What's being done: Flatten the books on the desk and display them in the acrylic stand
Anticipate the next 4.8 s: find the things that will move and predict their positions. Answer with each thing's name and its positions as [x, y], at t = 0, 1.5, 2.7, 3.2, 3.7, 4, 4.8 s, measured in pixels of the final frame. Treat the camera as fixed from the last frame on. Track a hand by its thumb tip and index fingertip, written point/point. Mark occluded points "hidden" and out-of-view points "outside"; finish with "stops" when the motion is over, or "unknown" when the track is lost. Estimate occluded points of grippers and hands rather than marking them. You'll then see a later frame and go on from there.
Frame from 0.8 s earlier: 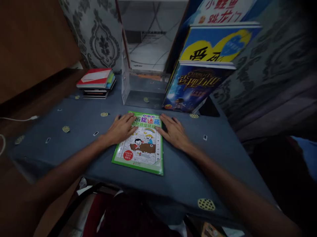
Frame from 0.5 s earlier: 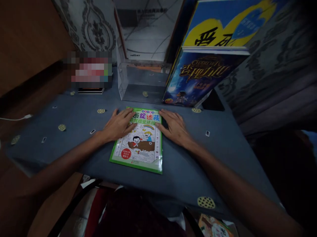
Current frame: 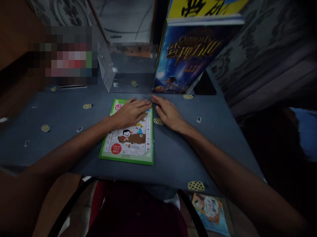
green picture book: [129, 129] [129, 129] [134, 124] [147, 120] [146, 129] [149, 127] [149, 127]
left hand: [147, 114]/[154, 107] [115, 129]/[119, 125] [119, 110]/[123, 101] [130, 121]/[135, 113] [120, 137]/[139, 129] [133, 111]/[141, 107] [132, 109]/[137, 103]
right hand: [156, 107]/[149, 96] [135, 183]/[124, 165] [153, 125]/[147, 118] [173, 111]/[164, 110] [170, 126]/[156, 124] [140, 114]/[133, 101] [161, 112]/[158, 99]

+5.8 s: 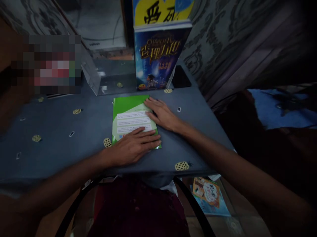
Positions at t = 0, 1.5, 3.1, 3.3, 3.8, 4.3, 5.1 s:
green picture book: [135, 120] [135, 120] [122, 96] [126, 90] [122, 90] [110, 122] [104, 120]
left hand: [149, 149]/[161, 143] [118, 172]/[125, 158] [93, 84]/[113, 88] [97, 87]/[113, 92] [99, 88]/[109, 90] [99, 106]/[98, 106] [131, 130]/[130, 126]
right hand: [147, 112]/[142, 102] [155, 172]/[147, 153] [132, 97]/[130, 98] [134, 99]/[132, 100] [133, 99]/[133, 100] [132, 101]/[135, 102] [131, 107]/[131, 107]

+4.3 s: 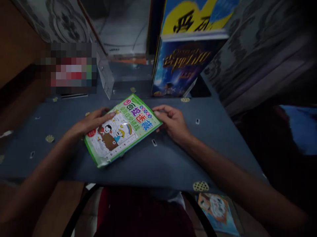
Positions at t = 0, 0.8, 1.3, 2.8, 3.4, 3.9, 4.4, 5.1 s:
green picture book: [122, 129] [116, 127] stops
left hand: [113, 113]/[111, 112] [145, 142]/[143, 136] [146, 140]/[142, 138] [118, 140]/[115, 124] [116, 155]/[120, 143] [115, 152]/[120, 144] [116, 151]/[120, 144] [129, 116]/[132, 108]
right hand: [152, 113]/[152, 112] [147, 117]/[147, 117] [149, 115]/[146, 116] [136, 108]/[125, 108] [137, 116]/[126, 114] [139, 143]/[119, 137] [137, 151]/[122, 153] [132, 143]/[121, 138]

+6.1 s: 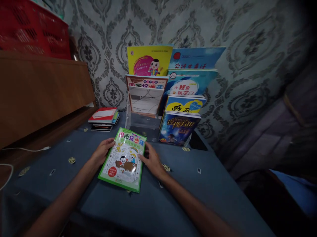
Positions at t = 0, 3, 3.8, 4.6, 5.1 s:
green picture book: [125, 158] [148, 87] [145, 90] stops
right hand: [139, 154]/[142, 142] [164, 84]/[164, 78] [166, 86]/[164, 73] [164, 81]/[159, 80] [165, 79]/[160, 75]

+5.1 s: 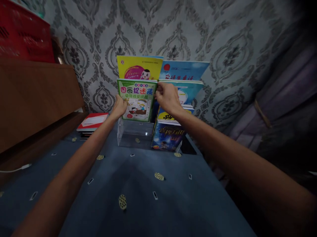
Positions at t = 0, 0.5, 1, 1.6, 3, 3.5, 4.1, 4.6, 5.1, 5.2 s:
right hand: [155, 91]/[151, 86] [163, 100]/[155, 96] [159, 103]/[152, 97] [149, 104]/[147, 95] [152, 104]/[153, 88] [147, 83]/[143, 79] [151, 82]/[149, 78] stops

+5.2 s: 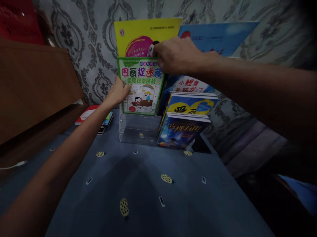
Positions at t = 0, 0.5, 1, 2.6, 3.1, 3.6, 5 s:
red book with white panel: [87, 115] [87, 115] [87, 115] [94, 115] [92, 121] [115, 172] [137, 176]
left hand: [127, 85]/[125, 80] [126, 87]/[125, 80] [124, 87]/[123, 82] [100, 125]/[98, 117] [92, 130]/[96, 128] [131, 195]/[127, 187] [124, 171]/[128, 162]

